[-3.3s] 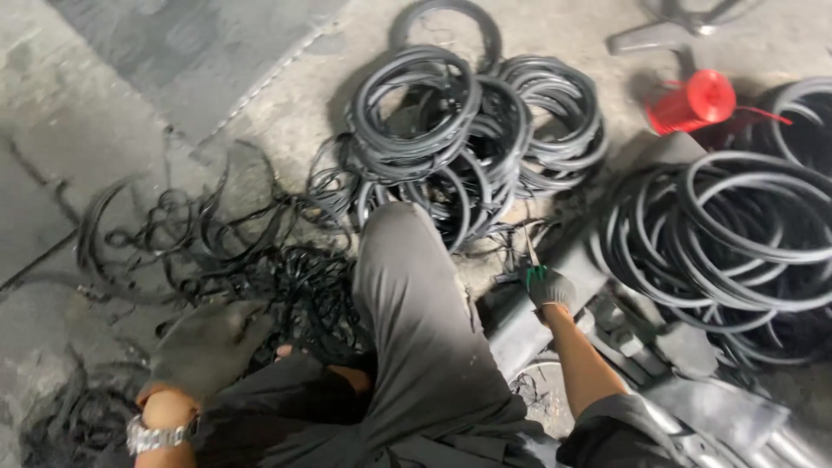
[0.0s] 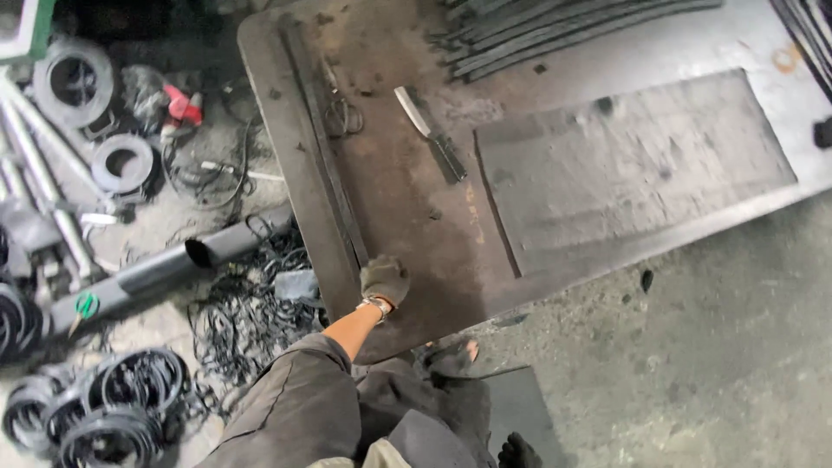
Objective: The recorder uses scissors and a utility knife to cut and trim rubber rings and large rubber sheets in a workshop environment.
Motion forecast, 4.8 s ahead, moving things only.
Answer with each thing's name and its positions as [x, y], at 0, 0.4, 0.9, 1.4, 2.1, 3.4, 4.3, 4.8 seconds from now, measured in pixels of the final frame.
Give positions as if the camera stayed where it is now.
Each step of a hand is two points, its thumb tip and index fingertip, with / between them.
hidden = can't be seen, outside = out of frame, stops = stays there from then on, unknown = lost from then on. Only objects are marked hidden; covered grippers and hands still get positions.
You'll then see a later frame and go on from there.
large metal shears: [338, 101] [338, 101] [338, 101] [338, 101] [338, 101] [338, 101] [338, 101] [332, 79]
bunch of long rubber strips: [325, 149] [322, 148] [311, 112] [280, 115] [270, 95] [292, 155] [302, 186] [302, 186]
left hand: [404, 270]/[393, 266] [371, 250]/[333, 243] [344, 182]/[307, 175] [306, 165]/[269, 160] [280, 98]/[247, 97] [325, 207]/[295, 201] [341, 140]/[321, 137] [346, 84]/[326, 84]

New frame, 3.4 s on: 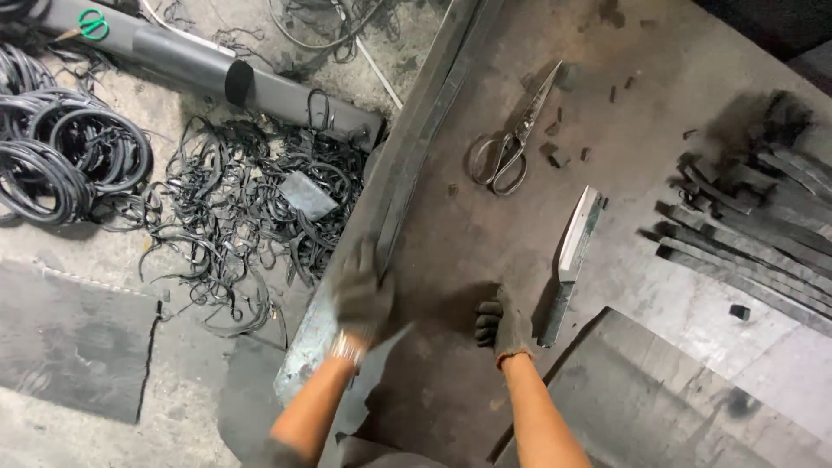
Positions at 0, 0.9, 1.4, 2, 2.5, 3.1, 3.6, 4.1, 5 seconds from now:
large metal shears: [519, 135] [519, 135] [550, 106] [468, 283] [463, 291] [463, 292] [466, 291] [470, 290] [558, 462]
dark-handled knife: [569, 266] [569, 266] [569, 266] [569, 266] [569, 266] [569, 266] [569, 266] [570, 273] [622, 297]
bunch of long rubber strips: [419, 130] [395, 173] stops
left hand: [395, 266]/[371, 227] [486, 209]/[469, 180] [558, 136]/[537, 107] [482, 300]/[463, 290] [475, 306]/[460, 298] [475, 304]/[459, 299] [474, 304]/[457, 300] [480, 310]/[462, 305] outside
right hand: [504, 285]/[484, 307] [509, 286]/[489, 303] [510, 281]/[494, 303] [512, 287]/[489, 306] [468, 160]/[481, 137] [637, 105]/[675, 82] [630, 77]/[652, 44] [551, 305]/[576, 300] outside

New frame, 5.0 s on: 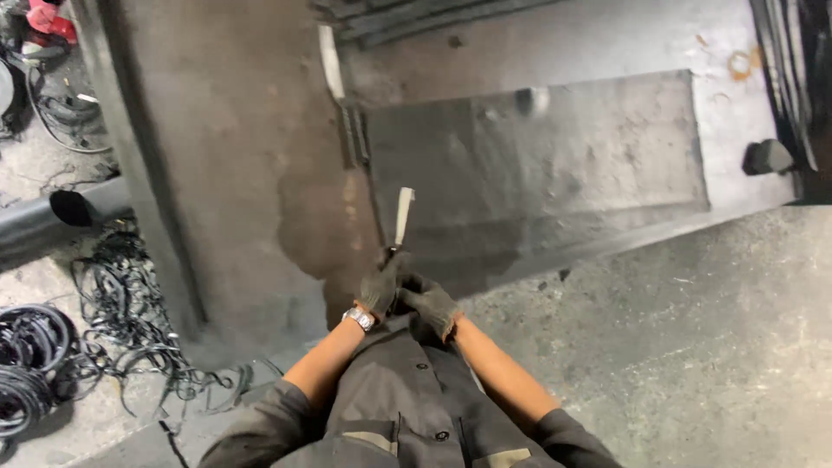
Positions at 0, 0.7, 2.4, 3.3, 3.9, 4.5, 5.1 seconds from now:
large metal shears: [397, 241] [618, 328] hidden [674, 146] [716, 193] [727, 208] [711, 213]
large rectangular rubber sheet: [536, 175] [536, 175] [561, 170] [506, 208] [557, 191] [612, 174] [630, 171]
left hand: [395, 253]/[396, 265] [589, 311]/[581, 300] [575, 240]/[563, 248] [542, 269]/[548, 273] [660, 235]/[646, 242] [686, 226]/[678, 228] [690, 226]/[681, 226]
right hand: [397, 296]/[391, 287] [600, 352]/[591, 351] unknown

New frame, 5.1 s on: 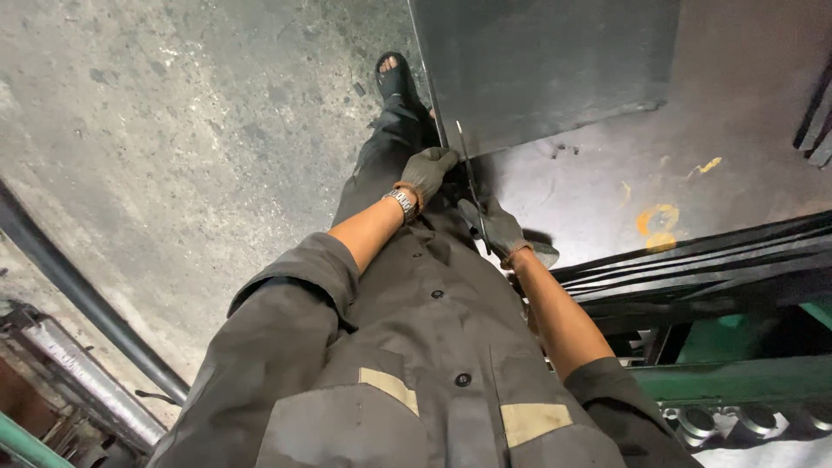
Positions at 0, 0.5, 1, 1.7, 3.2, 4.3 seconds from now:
large metal shears: [472, 185] [471, 180] [471, 183] [471, 167] [464, 142] [458, 110]
large rectangular rubber sheet: [546, 62] [546, 62] [549, 64] [550, 60] [549, 29] [545, 6]
left hand: [456, 154]/[455, 155] [457, 155]/[455, 158] [458, 148]/[453, 147] [452, 141]/[439, 110] [445, 102]/[427, 73] [444, 65]/[429, 45]
right hand: [463, 205]/[483, 210] [462, 200]/[474, 212] [462, 209]/[478, 213] [461, 189]/[475, 201] [454, 174]/[461, 177] [455, 151]/[462, 152]

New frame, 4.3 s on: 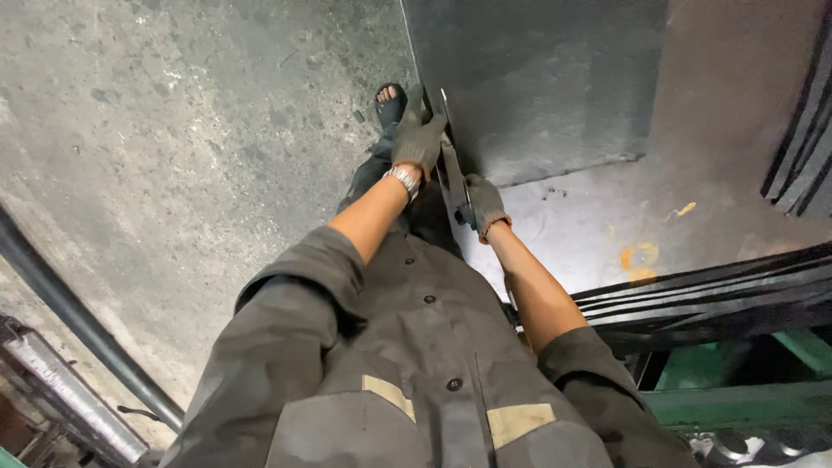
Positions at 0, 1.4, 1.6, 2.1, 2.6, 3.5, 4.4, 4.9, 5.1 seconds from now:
large metal shears: [458, 156] [455, 127] [452, 127] [449, 132] [450, 131] [441, 91] [435, 38] [432, 43] [434, 48]
large rectangular rubber sheet: [539, 75] [530, 16] [528, 14] outside outside outside outside outside outside
left hand: [447, 121]/[433, 101] [436, 113]/[425, 85] [439, 106]/[427, 78] [429, 83]/[422, 68] [427, 51]/[410, 34] [413, 20]/outside [415, 18]/outside outside outside
right hand: [454, 193]/[460, 194] [447, 153]/[447, 158] [450, 160]/[456, 157] [456, 155]/[457, 158] [452, 150]/[458, 154] [437, 129]/[448, 131] [428, 82]/[437, 89] stops

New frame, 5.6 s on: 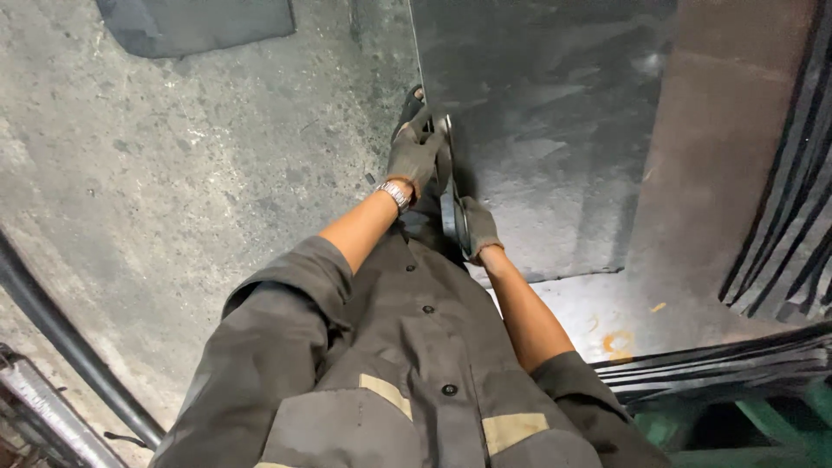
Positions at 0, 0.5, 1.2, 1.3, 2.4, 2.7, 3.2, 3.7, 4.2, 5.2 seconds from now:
large metal shears: [455, 177] [452, 141] [446, 143] [448, 143] [439, 111] [437, 117] [436, 76] [433, 76] [431, 40] [425, 28]
large rectangular rubber sheet: [539, 124] [542, 114] [540, 117] [539, 112] [544, 50] [543, 39] [539, 29] [543, 28] [540, 14] outside
left hand: [439, 128]/[429, 103] [439, 128]/[431, 107] [430, 85]/[416, 68] [431, 76]/[418, 59] [423, 41]/[411, 48] [423, 21]/[404, 1] [423, 24]/[411, 2] outside outside outside
right hand: [459, 202]/[461, 201] [451, 171]/[456, 172] [452, 173]/[456, 177] [450, 173]/[456, 176] [441, 134]/[448, 143] [442, 135]/[448, 143] [435, 107]/[445, 114] [434, 106]/[442, 114] [440, 79]/[440, 83] [432, 60]/[438, 71]

